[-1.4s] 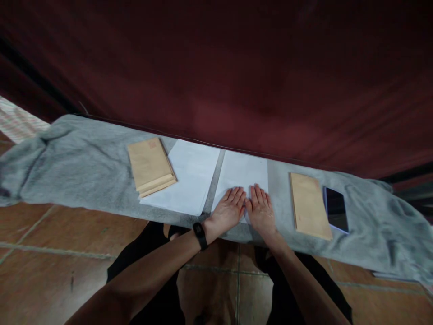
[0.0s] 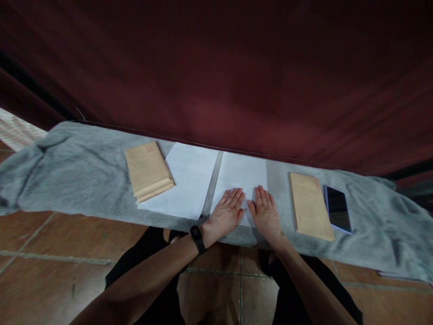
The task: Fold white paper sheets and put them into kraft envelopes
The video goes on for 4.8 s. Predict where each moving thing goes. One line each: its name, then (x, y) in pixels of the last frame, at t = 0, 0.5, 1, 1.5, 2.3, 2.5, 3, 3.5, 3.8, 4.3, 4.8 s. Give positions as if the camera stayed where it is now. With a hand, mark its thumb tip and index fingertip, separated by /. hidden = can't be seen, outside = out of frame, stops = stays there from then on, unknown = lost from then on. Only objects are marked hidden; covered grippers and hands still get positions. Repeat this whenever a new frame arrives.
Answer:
left hand: (242, 211)/(244, 196) (239, 202)/(242, 188) (237, 201)/(234, 185) (238, 202)/(231, 185) (241, 207)/(244, 191) (240, 205)/(241, 190) (235, 203)/(234, 187) (233, 201)/(231, 184) (238, 203)/(238, 187) (236, 201)/(234, 184) (239, 197)/(236, 182)
right hand: (250, 203)/(257, 190) (245, 203)/(246, 189) (249, 203)/(254, 189) (252, 204)/(259, 190) (247, 205)/(247, 191) (247, 205)/(250, 190) (250, 205)/(256, 191) stops

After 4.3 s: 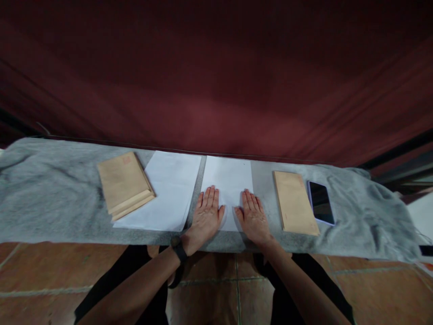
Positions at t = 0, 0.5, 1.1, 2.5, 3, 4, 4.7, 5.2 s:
left hand: (221, 207)/(218, 189) (225, 203)/(221, 187) (227, 194)/(229, 181) (229, 197)/(227, 183) (233, 206)/(229, 190) (230, 211)/(231, 195) (231, 225)/(229, 205) (233, 229)/(231, 206)
right hand: (238, 209)/(243, 193) (237, 207)/(241, 192) (233, 195)/(235, 184) (228, 178)/(226, 170) (219, 168)/(219, 160) (238, 199)/(241, 186) (233, 207)/(235, 191) (234, 207)/(235, 191)

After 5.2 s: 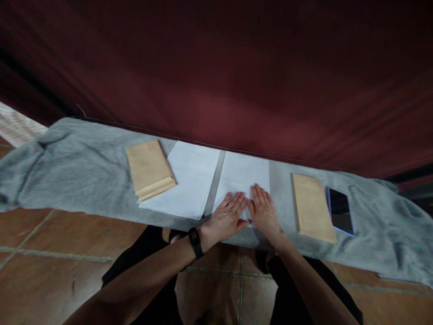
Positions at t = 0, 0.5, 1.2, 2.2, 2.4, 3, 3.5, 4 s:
left hand: (248, 224)/(247, 201) (246, 219)/(246, 200) (231, 195)/(226, 181) (218, 193)/(224, 179) (218, 194)/(224, 181) (236, 206)/(239, 193) (248, 223)/(248, 202) (249, 224)/(248, 205)

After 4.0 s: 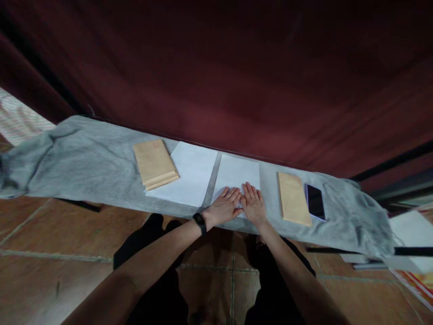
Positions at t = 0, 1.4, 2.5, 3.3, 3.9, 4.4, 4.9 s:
left hand: (242, 210)/(241, 196) (240, 208)/(242, 195) (234, 195)/(231, 181) (232, 194)/(232, 179) (236, 200)/(240, 187) (235, 198)/(237, 186) (235, 198)/(235, 186)

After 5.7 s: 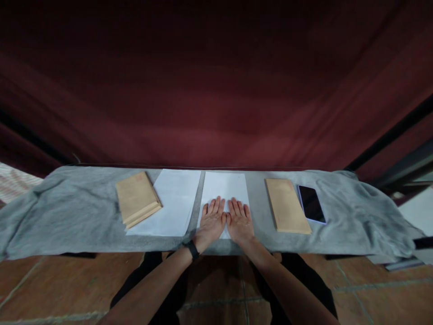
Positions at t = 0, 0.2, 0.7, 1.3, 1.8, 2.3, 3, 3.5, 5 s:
left hand: (221, 216)/(223, 202) (223, 213)/(223, 201) (219, 212)/(215, 199) (221, 212)/(225, 198) (217, 208)/(215, 196) (220, 203)/(219, 192) (219, 191)/(219, 181) (216, 193)/(212, 183) (221, 217)/(221, 203)
right hand: (229, 215)/(229, 203) (229, 214)/(229, 202) (231, 214)/(235, 201) (227, 210)/(226, 200) (228, 208)/(231, 196) (229, 200)/(232, 191) (224, 190)/(227, 184) (228, 193)/(232, 184) (234, 212)/(234, 198)

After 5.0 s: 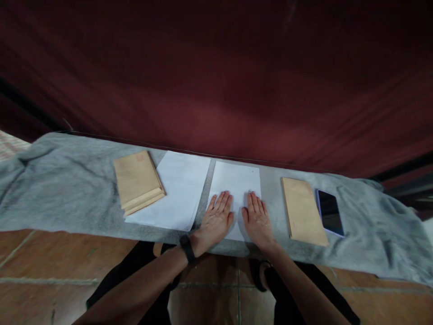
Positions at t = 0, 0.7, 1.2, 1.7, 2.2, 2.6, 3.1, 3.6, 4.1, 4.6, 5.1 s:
left hand: (232, 214)/(232, 198) (226, 212)/(229, 197) (222, 211)/(224, 195) (231, 214)/(235, 198) (227, 213)/(226, 195) (223, 207)/(217, 192) (233, 197)/(236, 183) (231, 192)/(232, 179) (225, 192)/(223, 178) (230, 202)/(231, 187) (228, 210)/(228, 195)
right hand: (245, 210)/(247, 195) (241, 214)/(242, 199) (245, 214)/(245, 199) (239, 212)/(239, 198) (241, 213)/(244, 198) (245, 212)/(250, 198) (239, 196)/(239, 185) (238, 194)/(240, 183) (242, 195)/(245, 184) (242, 200)/(244, 187) (240, 209)/(244, 196)

